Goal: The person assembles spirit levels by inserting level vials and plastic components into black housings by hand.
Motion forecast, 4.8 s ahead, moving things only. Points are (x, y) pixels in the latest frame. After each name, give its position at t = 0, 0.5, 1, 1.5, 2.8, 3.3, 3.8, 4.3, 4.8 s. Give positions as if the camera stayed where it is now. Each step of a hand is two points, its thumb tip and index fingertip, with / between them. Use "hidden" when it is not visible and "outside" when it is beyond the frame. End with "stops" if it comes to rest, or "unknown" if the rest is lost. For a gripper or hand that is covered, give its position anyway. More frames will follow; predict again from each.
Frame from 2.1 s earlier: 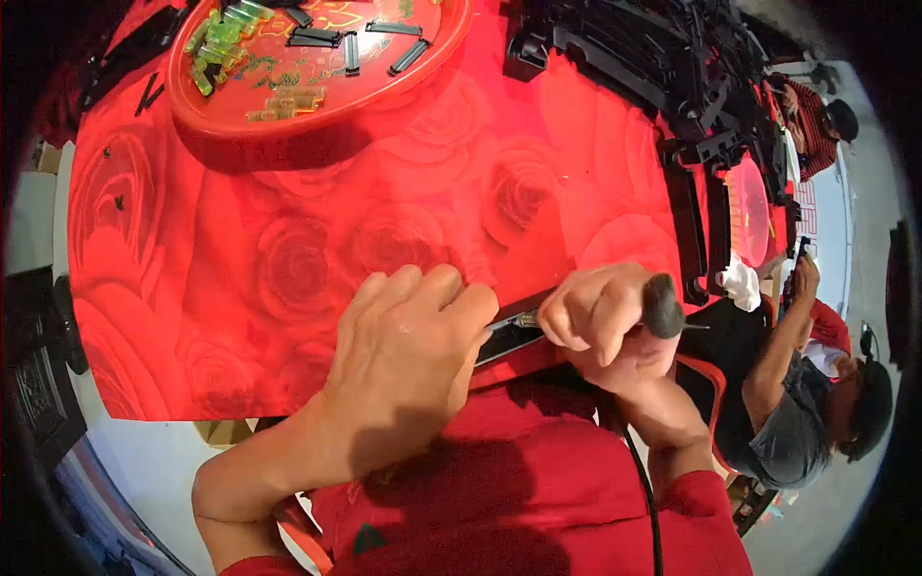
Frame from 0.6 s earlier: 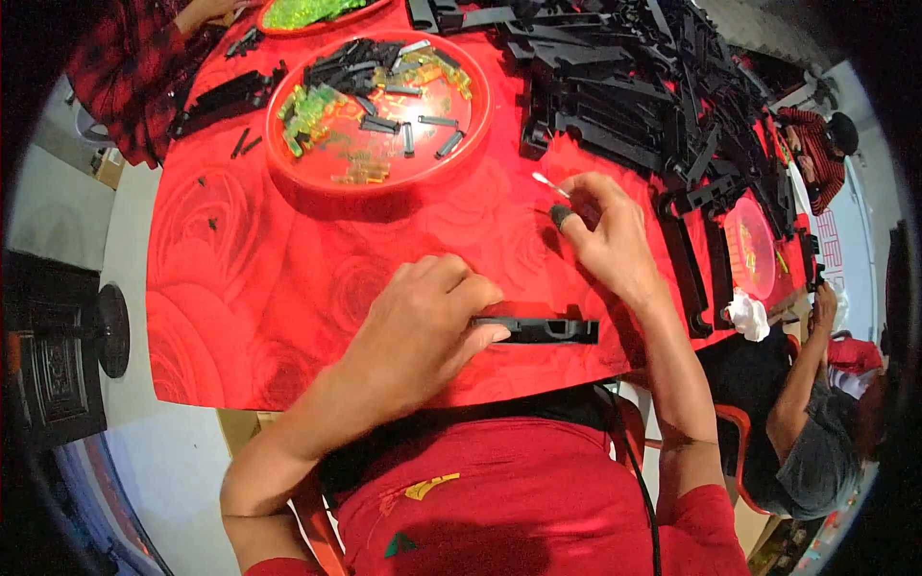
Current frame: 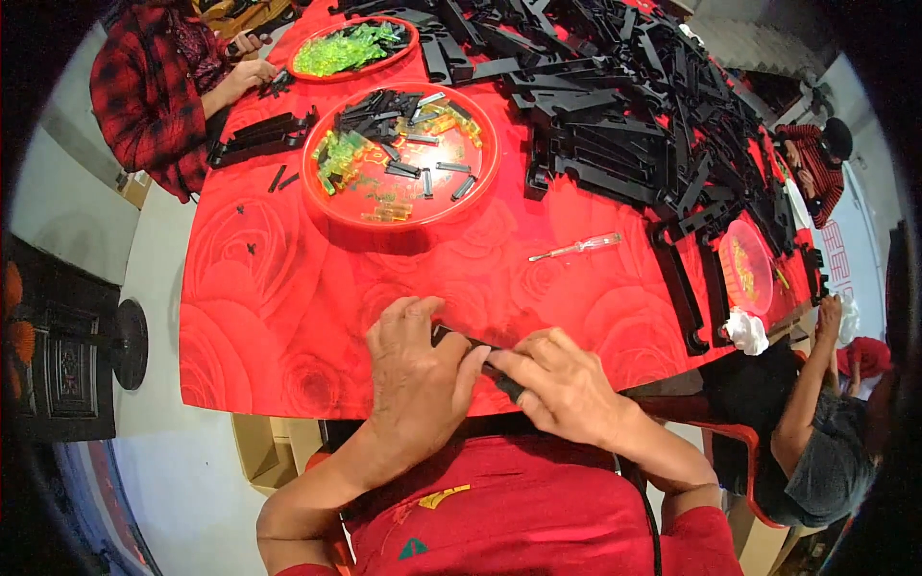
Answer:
long black spirit level housing: (484, 354) (486, 359) (517, 319) (518, 352) (521, 383) (521, 356) (520, 371) (537, 353) (526, 356)
left hand: (476, 353)/(456, 340) (469, 358)/(457, 346) (517, 328)/(481, 267) (515, 363)/(506, 298) (512, 412)/(515, 348) (517, 402)/(507, 328) (517, 408)/(500, 344) (178, 548)/(162, 516) (404, 404)/(381, 280)
right hand: (525, 391)/(502, 355) (516, 393)/(498, 362) (543, 377)/(538, 331) (543, 413)/(529, 385) (540, 411)/(544, 376) (552, 398)/(546, 351) (530, 404)/(525, 354) (546, 375)/(539, 324) (533, 382)/(527, 323)

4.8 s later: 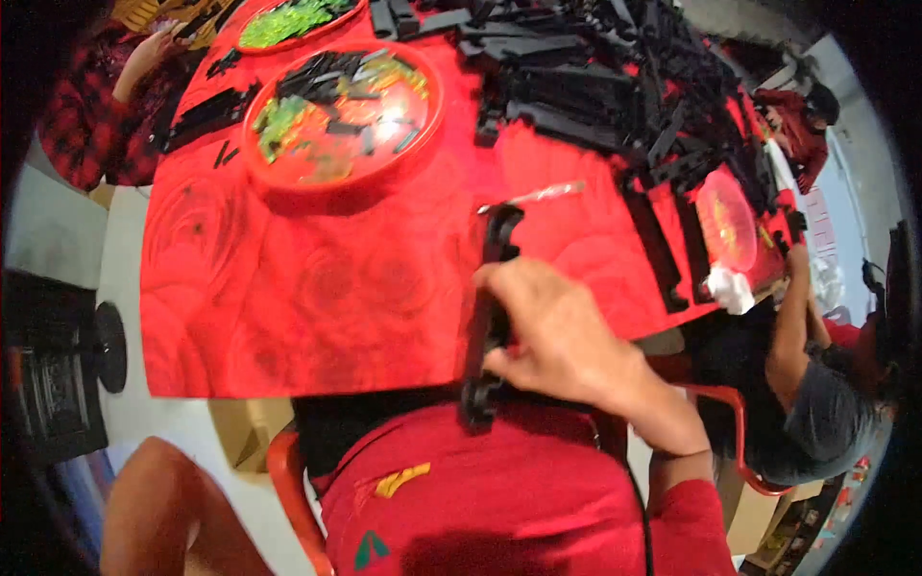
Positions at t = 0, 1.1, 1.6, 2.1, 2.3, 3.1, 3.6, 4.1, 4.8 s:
long black spirit level housing: (486, 317) (470, 328) (471, 338) (483, 357) (497, 340) (443, 349) (437, 344) (434, 345) (433, 300)
left hand: (348, 379)/(317, 242) (476, 234)/(486, 274) (476, 245)/(485, 286) (458, 246)/(522, 314) (490, 330)/(496, 334) (411, 347)/(392, 326) (411, 346)/(394, 335) (408, 347)/(397, 337) (440, 314)/(402, 259)
right hand: (496, 346)/(484, 279) (461, 398)/(448, 381) (465, 412)/(462, 401) (533, 339)/(483, 254) (551, 328)/(533, 281) (491, 392)/(481, 345) (484, 392)/(447, 354) (482, 389)/(447, 352) (468, 375)/(451, 319)

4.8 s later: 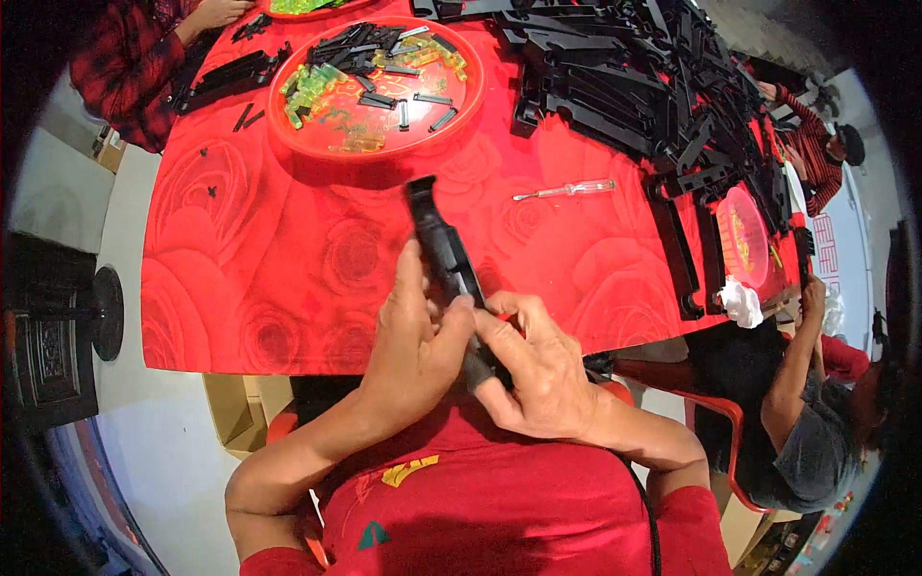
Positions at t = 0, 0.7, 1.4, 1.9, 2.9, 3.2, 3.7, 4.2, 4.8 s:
long black spirit level housing: (458, 285) (488, 301) (496, 323) (496, 328) (484, 324) (476, 316) (478, 318) (476, 308) (475, 307)
left hand: (464, 301)/(429, 242) (475, 326)/(478, 283) (488, 363)/(493, 293) (488, 363)/(494, 300) (458, 341)/(455, 295) (436, 333)/(433, 306) (445, 319)/(446, 298) (447, 311)/(443, 295) (450, 313)/(446, 301)
right hand: (485, 363)/(475, 306) (529, 322)/(520, 275) (514, 354)/(517, 326) (513, 360)/(515, 326) (543, 332)/(540, 309) (541, 328)/(541, 313) (518, 354)/(509, 315) (516, 350)/(493, 313) (514, 349)/(495, 314)

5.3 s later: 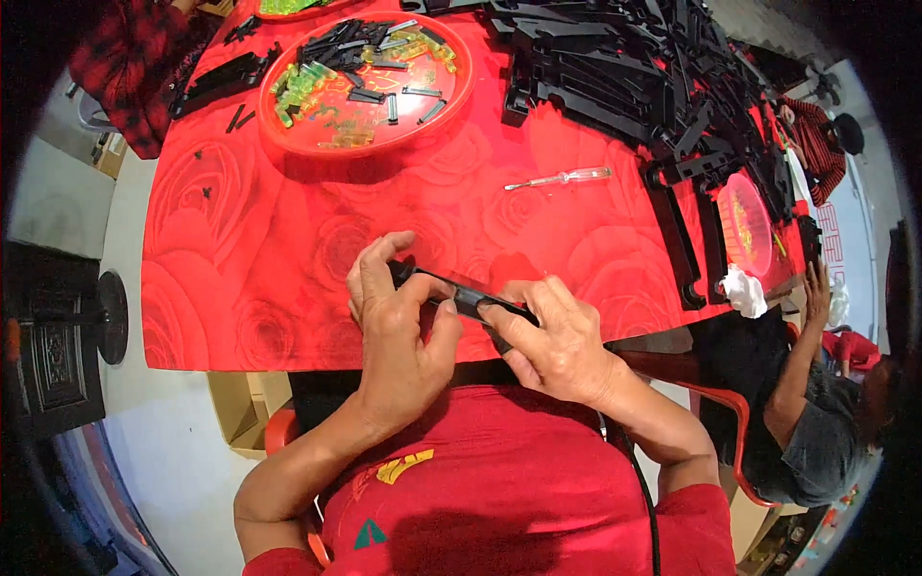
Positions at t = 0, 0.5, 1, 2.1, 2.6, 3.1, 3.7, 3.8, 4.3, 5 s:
long black spirit level housing: (467, 301) (468, 315) (495, 311) (487, 269) (496, 283) (497, 292) (471, 314) (472, 316) (481, 340) (502, 353)
left hand: (442, 309)/(437, 297) (434, 308)/(421, 287) (472, 320)/(460, 311) (475, 290)/(472, 284) (479, 308)/(493, 286) (482, 294)/(510, 289) (468, 231)/(489, 246) (469, 233)/(490, 251) (495, 265)/(505, 285) (475, 281)/(534, 306)
right hand: (509, 345)/(488, 305) (523, 345)/(496, 317) (549, 328)/(551, 262) (634, 342)/(637, 286) unknown

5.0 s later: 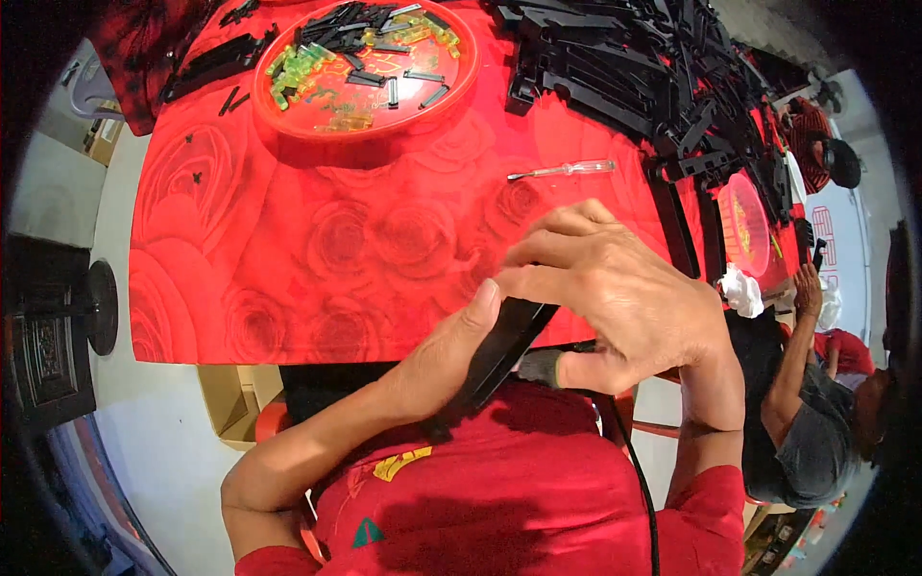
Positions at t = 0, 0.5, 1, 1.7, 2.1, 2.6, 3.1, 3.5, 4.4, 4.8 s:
long black spirit level housing: (503, 346) (479, 333) (476, 346) (471, 304) (472, 307) (470, 306) (474, 317) (479, 300) (465, 285) (462, 291)
left hand: (477, 272)/(535, 299) (472, 353)/(471, 343) (459, 363)/(455, 352) (438, 319)/(434, 295) (446, 322)/(444, 301) (449, 325)/(445, 309) (433, 309)/(438, 280) (441, 301)/(444, 276) (441, 324)/(453, 304) (447, 334)/(446, 301)
right hand: (552, 357)/(514, 277) (552, 329)/(558, 296) (529, 341)/(557, 329) (527, 323)/(541, 326) (517, 320)/(533, 320) (516, 323)/(534, 327) (523, 327)/(546, 328) (535, 318)/(552, 318) (514, 317)/(537, 314) (516, 316)/(537, 316)

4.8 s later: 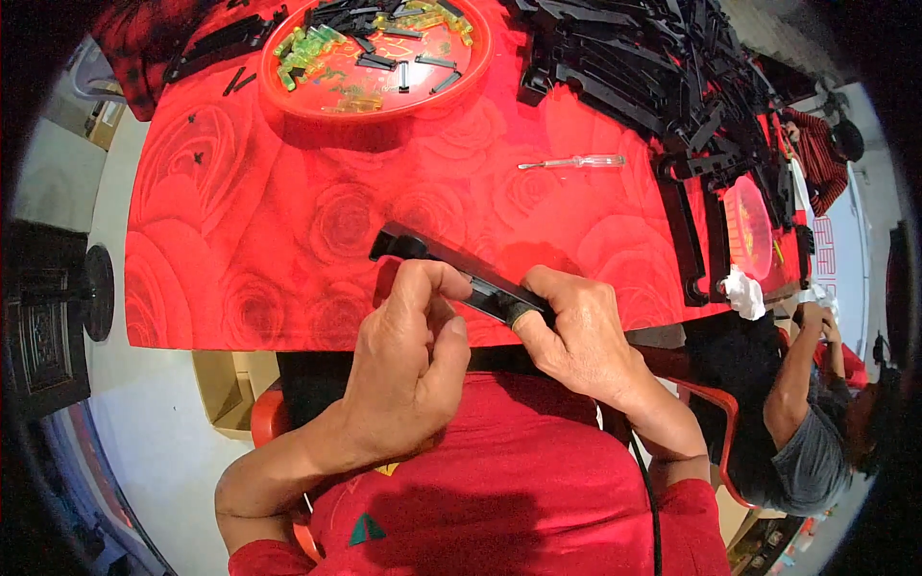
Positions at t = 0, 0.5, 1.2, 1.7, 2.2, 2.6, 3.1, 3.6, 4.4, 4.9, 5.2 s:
long black spirit level housing: (468, 279) (478, 299) (500, 317) (502, 327) (511, 339) (496, 263) (481, 303) (472, 296) (466, 317) (469, 325) (471, 329)
left hand: (452, 323)/(452, 288) (436, 319)/(449, 281) (480, 325)/(467, 308) (487, 331)/(472, 321) (521, 346)/(494, 329) (509, 253)/(520, 271) (502, 287)/(495, 215) (488, 283)/(474, 192) (463, 176)/(501, 205) (456, 186)/(485, 240) (454, 184)/(487, 243)
right hand: (522, 307)/(543, 307) (539, 318)/(553, 305) (566, 320)/(543, 296) (562, 332)/(539, 308) (575, 323)/(552, 306) (554, 312)/(536, 235) (501, 352)/(475, 266) (481, 351)/(470, 237) (467, 379)/(444, 284) (484, 395)/(444, 313) (492, 386)/(471, 313)

